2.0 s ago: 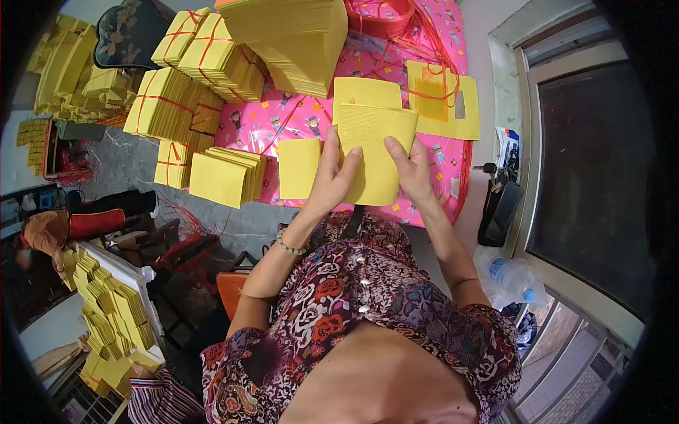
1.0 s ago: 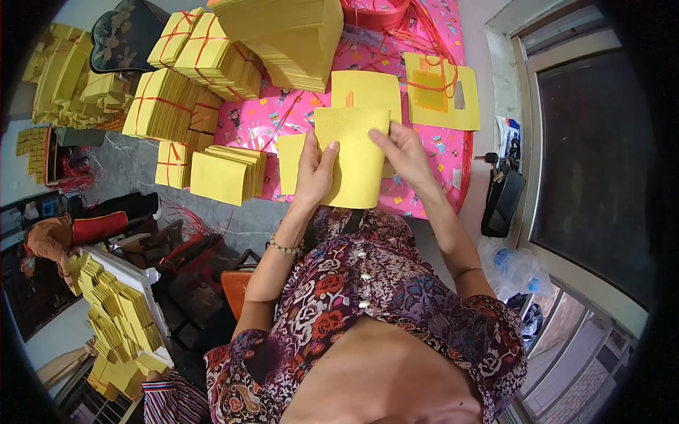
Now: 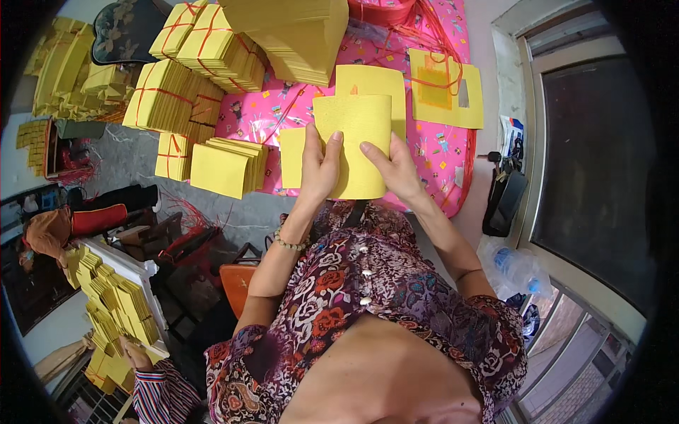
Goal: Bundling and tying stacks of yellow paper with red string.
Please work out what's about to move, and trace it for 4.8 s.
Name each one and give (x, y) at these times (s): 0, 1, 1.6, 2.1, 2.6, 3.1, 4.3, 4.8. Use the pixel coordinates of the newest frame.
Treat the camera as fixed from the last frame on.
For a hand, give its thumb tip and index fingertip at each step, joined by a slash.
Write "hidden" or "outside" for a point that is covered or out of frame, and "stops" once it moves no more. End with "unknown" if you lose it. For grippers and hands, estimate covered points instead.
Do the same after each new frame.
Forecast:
batch of yellow paper sheets: (354, 144) (347, 154) (312, 138) (298, 132) (296, 155) (303, 159) (296, 155) (296, 155)
batch of yellow paper sheets: (371, 84) (371, 84) (371, 84) (371, 84) (371, 84) (371, 84) (369, 108) (370, 107)
left hand: (337, 132)/(333, 121) (330, 142)/(323, 140) (297, 128)/(294, 119) (280, 124)/(276, 117) (283, 148)/(281, 136) (293, 151)/(291, 143) (343, 150)/(338, 136) (343, 150)/(337, 137)
right hand: (363, 145)/(361, 127) (379, 114)/(370, 117) (329, 147)/(327, 145) (326, 157)/(324, 160) (373, 151)/(375, 138) (372, 159)/(369, 136) (374, 152)/(370, 146) (373, 151)/(370, 147)

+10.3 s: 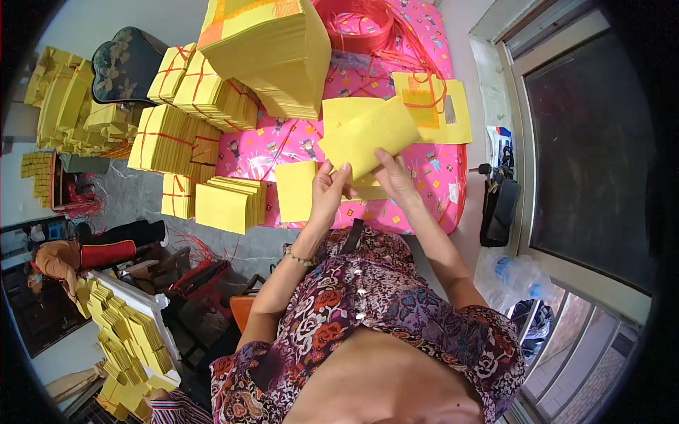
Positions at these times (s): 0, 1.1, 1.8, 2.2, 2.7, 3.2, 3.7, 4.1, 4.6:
batch of yellow paper sheets: (368, 137) (357, 166) (354, 167) (353, 167) (351, 169) (342, 184) (330, 187) (306, 170) (297, 170)
left hand: (346, 165)/(348, 157) (344, 160)/(341, 140) (342, 158)/(339, 136) (340, 161)/(334, 141) (335, 169)/(329, 145) (326, 176)/(321, 153) (312, 175)/(308, 152) (288, 159)/(286, 140) (278, 162)/(275, 146)
right hand: (376, 151)/(374, 132) (365, 162)/(365, 143) (359, 163)/(359, 142) (358, 168)/(362, 142) (355, 170)/(355, 149) (363, 148)/(357, 145) (351, 168)/(345, 171) (321, 162)/(319, 162) (320, 184)/(319, 187)

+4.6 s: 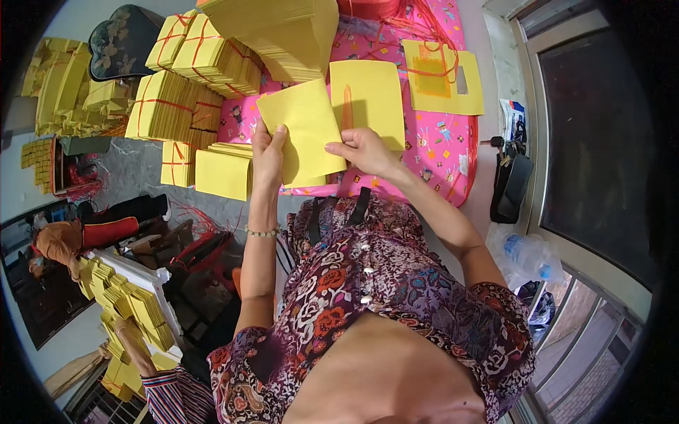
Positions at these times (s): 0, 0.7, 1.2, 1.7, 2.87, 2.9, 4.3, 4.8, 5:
batch of yellow paper sheets: (302, 130) (300, 159) (301, 156) (293, 148) stops
batch of yellow paper sheets: (368, 103) (368, 103) (368, 103) (361, 98) (364, 100) (364, 100) (379, 104) (369, 127) (370, 128)
left hand: (282, 124)/(279, 108) (286, 156)/(286, 147) (293, 152)/(291, 146) (320, 146)/(320, 139) (338, 143)/(338, 136) (338, 143)/(337, 136) (345, 131)/(327, 114) (360, 129)/(353, 101) (360, 125)/(354, 100)
right hand: (327, 147)/(325, 151) (373, 148)/(370, 128) (367, 150)/(364, 141) (369, 145)/(370, 142) (369, 145)/(369, 141) (369, 144)/(369, 141) (379, 122)/(380, 104) (376, 135)/(377, 111) (376, 131)/(379, 107)

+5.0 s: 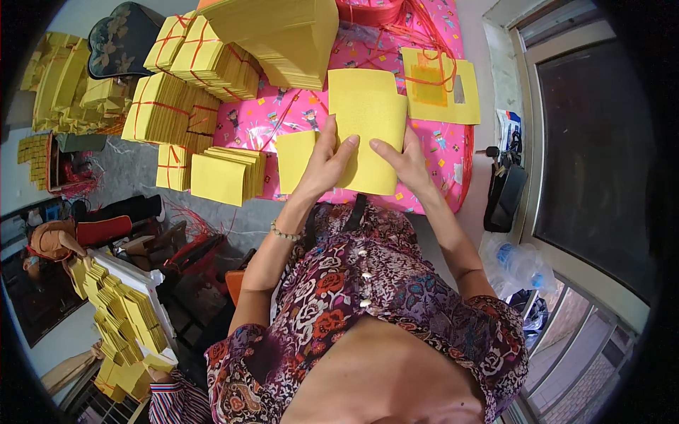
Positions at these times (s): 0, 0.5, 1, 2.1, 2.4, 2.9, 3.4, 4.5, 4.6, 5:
batch of yellow paper sheets: (369, 142) (367, 137) (366, 139) (362, 155) (350, 156) (337, 159) (314, 153) (289, 165) (294, 163) (301, 162)
left hand: (357, 135)/(352, 110) (355, 130)/(354, 110) (355, 131)/(350, 107) (348, 147)/(341, 121) (337, 146)/(332, 125) (323, 147)/(320, 128) (297, 147)/(289, 129) (276, 160)/(276, 149) (281, 156)/(281, 146) (291, 155)/(290, 146)
right hand: (373, 142)/(377, 117) (372, 136)/(372, 114) (371, 141)/(375, 115) (390, 121)/(382, 116) (371, 142)/(364, 143) (354, 159)/(348, 157) (338, 172)/(339, 174) (377, 156)/(376, 136) (376, 160)/(374, 138) (368, 163)/(363, 143)

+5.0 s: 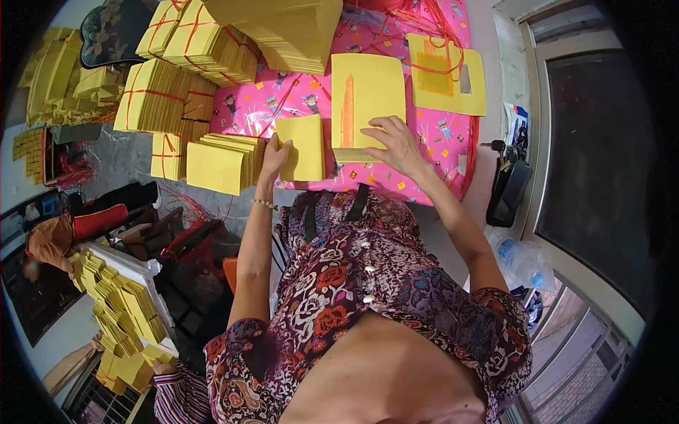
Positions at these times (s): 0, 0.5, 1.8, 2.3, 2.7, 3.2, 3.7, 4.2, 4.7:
left hand: (289, 141)/(288, 132) (289, 143)/(282, 135) (333, 132)/(331, 122) (333, 131)/(330, 122) (333, 131)/(331, 123) (333, 131)/(330, 123) (334, 131)/(330, 122) (334, 128)/(339, 112) (333, 109)/(330, 96)

